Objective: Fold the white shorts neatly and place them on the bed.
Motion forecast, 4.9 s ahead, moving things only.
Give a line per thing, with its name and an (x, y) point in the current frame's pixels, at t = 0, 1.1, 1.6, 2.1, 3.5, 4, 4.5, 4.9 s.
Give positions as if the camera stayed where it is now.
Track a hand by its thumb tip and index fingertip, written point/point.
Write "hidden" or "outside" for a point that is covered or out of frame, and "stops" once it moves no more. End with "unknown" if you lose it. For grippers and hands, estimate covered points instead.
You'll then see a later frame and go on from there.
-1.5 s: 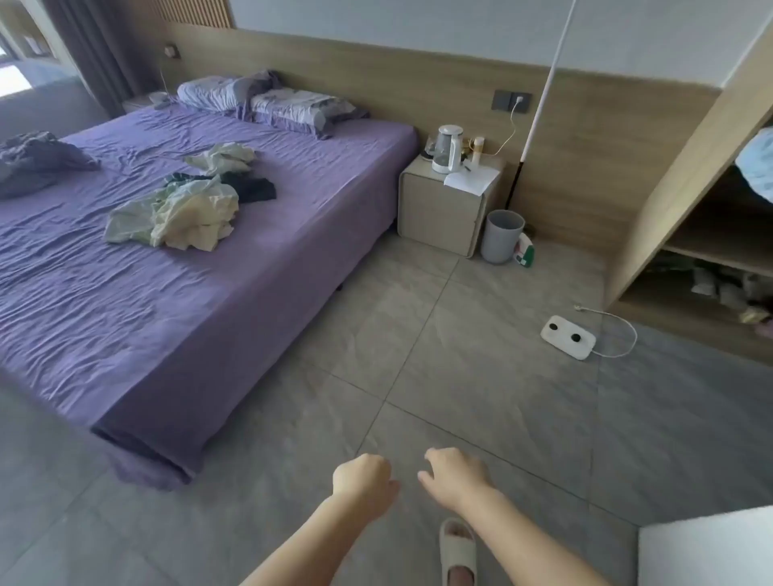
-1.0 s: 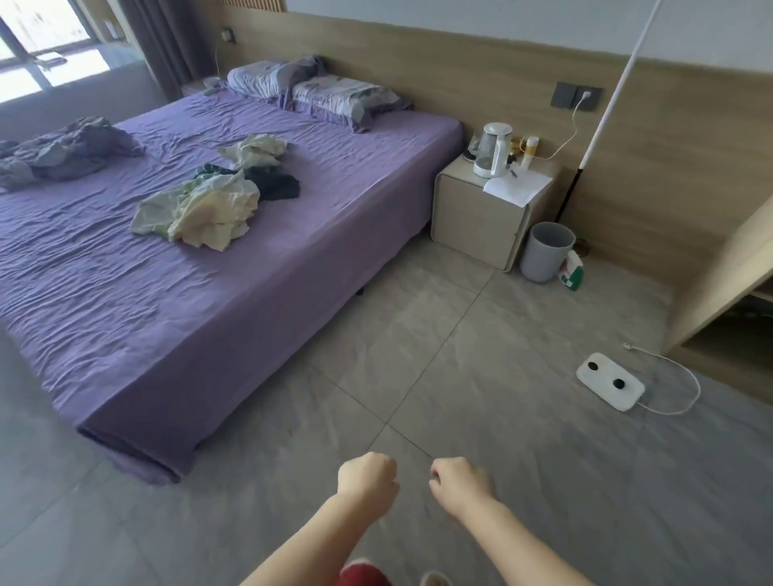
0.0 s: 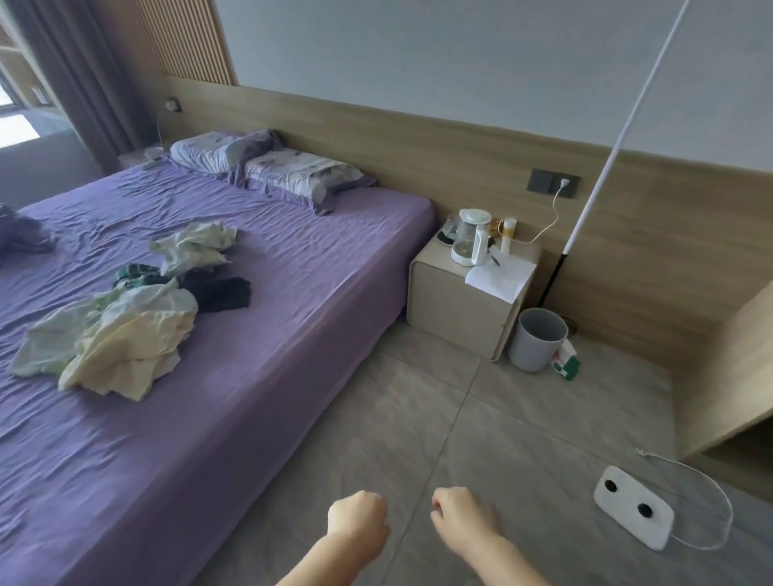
left hand: (381, 520)/(379, 513) (369, 327)/(371, 333) (348, 288)/(347, 293) (341, 256)/(337, 262) (235, 216)/(234, 223) (200, 220)/(198, 224) (171, 247)/(175, 242) (175, 247)/(175, 249)
right hand: (436, 501)/(437, 502) (416, 301)/(417, 305) (387, 264)/(389, 270) (364, 239)/(365, 244) (252, 204)/(252, 209) (215, 202)/(216, 208) (190, 231)/(181, 236) (188, 233)/(187, 232)

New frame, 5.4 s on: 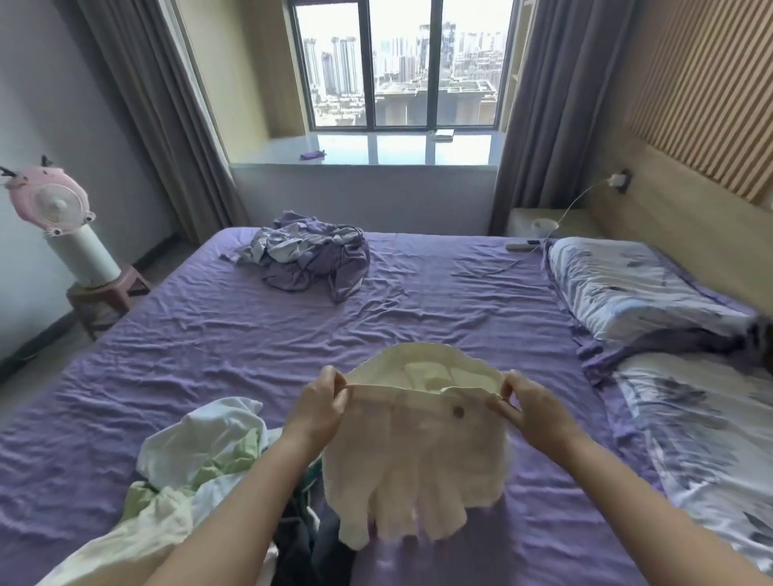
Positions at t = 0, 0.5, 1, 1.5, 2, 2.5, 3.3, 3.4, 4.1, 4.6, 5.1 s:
white shorts: (417, 445) outside outside outside outside outside outside outside outside outside outside
left hand: (348, 386)/(341, 387) (362, 444)/(374, 438) outside/(356, 511) outside outside outside outside/(479, 567) outside/(474, 585) outside outside outside
right hand: (488, 401)/(507, 400) (617, 531)/(648, 526) outside unknown

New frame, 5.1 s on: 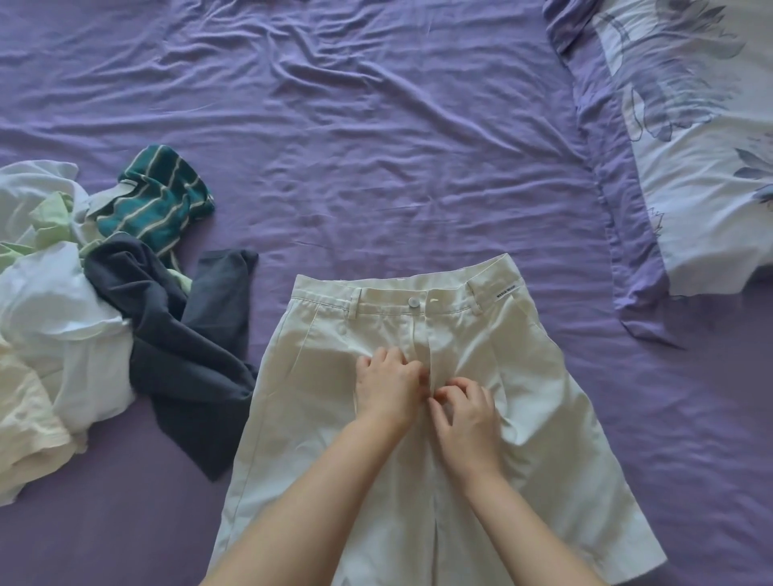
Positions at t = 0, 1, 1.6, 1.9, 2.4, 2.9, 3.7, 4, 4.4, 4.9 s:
white shorts: (432, 429) (423, 426) (423, 418) (421, 414) (422, 407) (422, 407) (421, 410) (424, 415) (423, 414) (427, 420)
left hand: (426, 376)/(424, 369) (421, 380)/(419, 373) (416, 327)/(418, 324) (415, 295)/(415, 294) (414, 297)/(408, 279) (416, 283)/(406, 293) (421, 285)/(390, 294) (422, 283)/(419, 295) (427, 291)/(424, 297) (400, 300)/(399, 270)
right hand: (432, 400)/(436, 404) (422, 444)/(425, 393) (416, 456)/(420, 393) (417, 457)/(419, 398) (443, 315)/(432, 282) (424, 298)/(424, 299) (421, 293)/(420, 300) (429, 297)/(426, 296) (427, 288)/(427, 297) (441, 300)/(446, 275)

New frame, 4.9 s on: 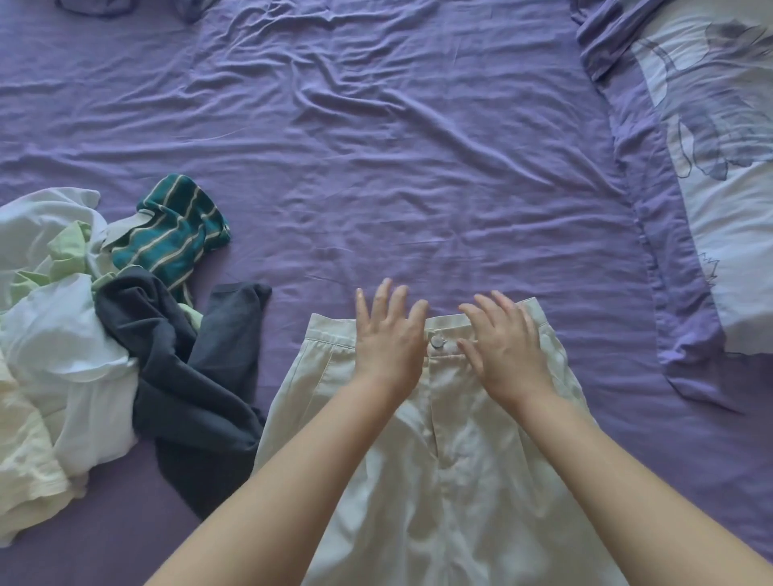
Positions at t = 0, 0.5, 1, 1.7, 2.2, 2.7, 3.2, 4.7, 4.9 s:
white shorts: (441, 459) (441, 459) (441, 459) (456, 466) (481, 473) (505, 495) (497, 488) (520, 470) (533, 484)
left hand: (418, 346)/(418, 312) (396, 476)/(384, 417) outside/(318, 531) (193, 579)/(190, 526) outside (476, 549)/(493, 496) (568, 402)/(581, 397) outside/(449, 566) outside
right hand: (463, 347)/(469, 319) (480, 484)/(480, 431) outside/(468, 555) outside outside/(366, 563) (606, 545)/(607, 558) (632, 544)/(630, 503) outside outside

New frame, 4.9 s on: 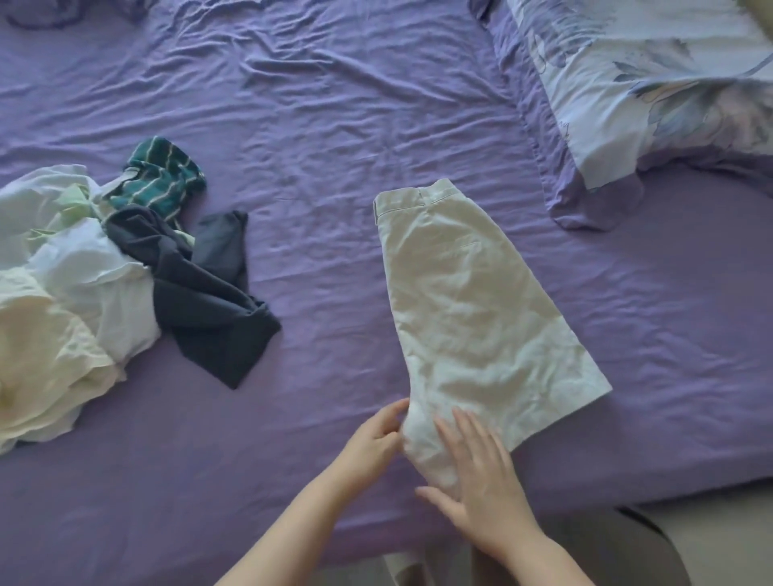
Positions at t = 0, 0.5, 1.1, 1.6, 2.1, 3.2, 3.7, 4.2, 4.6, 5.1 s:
white shorts: (477, 326) (472, 317) (473, 309) (462, 337) (455, 331) (450, 339) (450, 339) (453, 332) (465, 391) (445, 402)
left hand: (407, 443)/(424, 401) (442, 413)/(465, 380) (453, 389)/(458, 369) (363, 435)/(382, 439) (355, 424)/(367, 421) (457, 396)/(435, 350) (446, 252)/(430, 218) (429, 217)/(410, 183) (424, 351)/(450, 329) (444, 478)/(453, 445)
right hand: (424, 488)/(438, 423) (462, 432)/(475, 375) (504, 383)/(502, 381) (561, 388)/(568, 369) (564, 383)/(571, 384) (446, 374)/(444, 341) (457, 248)/(462, 215) (466, 210)/(479, 190) (523, 353)/(519, 331) (506, 478)/(492, 445)

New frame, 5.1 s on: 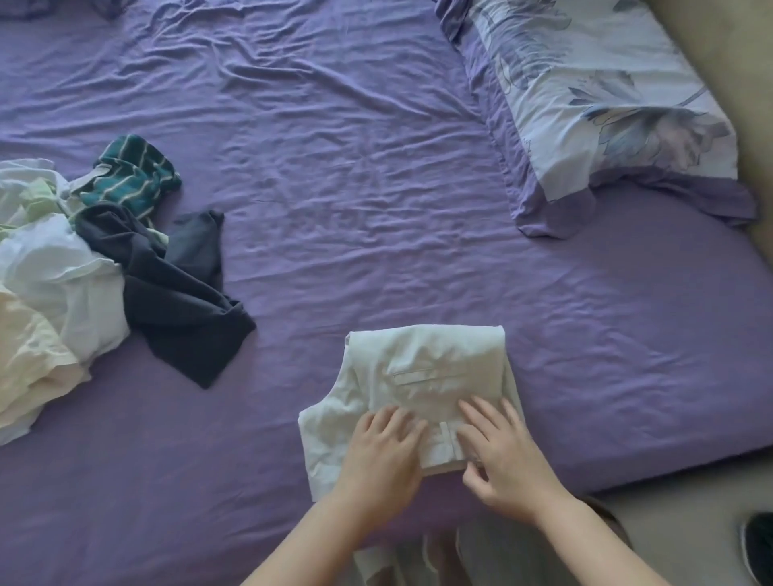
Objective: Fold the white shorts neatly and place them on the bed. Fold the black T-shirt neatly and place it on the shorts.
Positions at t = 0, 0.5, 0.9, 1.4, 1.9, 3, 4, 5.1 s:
white shorts: (417, 399) (419, 401) (419, 401) (428, 397) (422, 329) (416, 205) stops
black T-shirt: (172, 288) (172, 288) (172, 288) (172, 288) (172, 288) (172, 288) (172, 288) outside
left hand: (413, 466)/(422, 436) (433, 420)/(416, 362) (434, 414)/(415, 361) (364, 362)/(325, 354) (365, 294)/(348, 300) (416, 213)/(405, 207) (152, 314)/(164, 278) outside
right hand: (471, 466)/(459, 436) (430, 383)/(437, 348) (428, 382)/(433, 346) (471, 366)/(501, 323) (479, 295)/(491, 287) (421, 205)/(427, 191) (226, 324)/(248, 306) outside

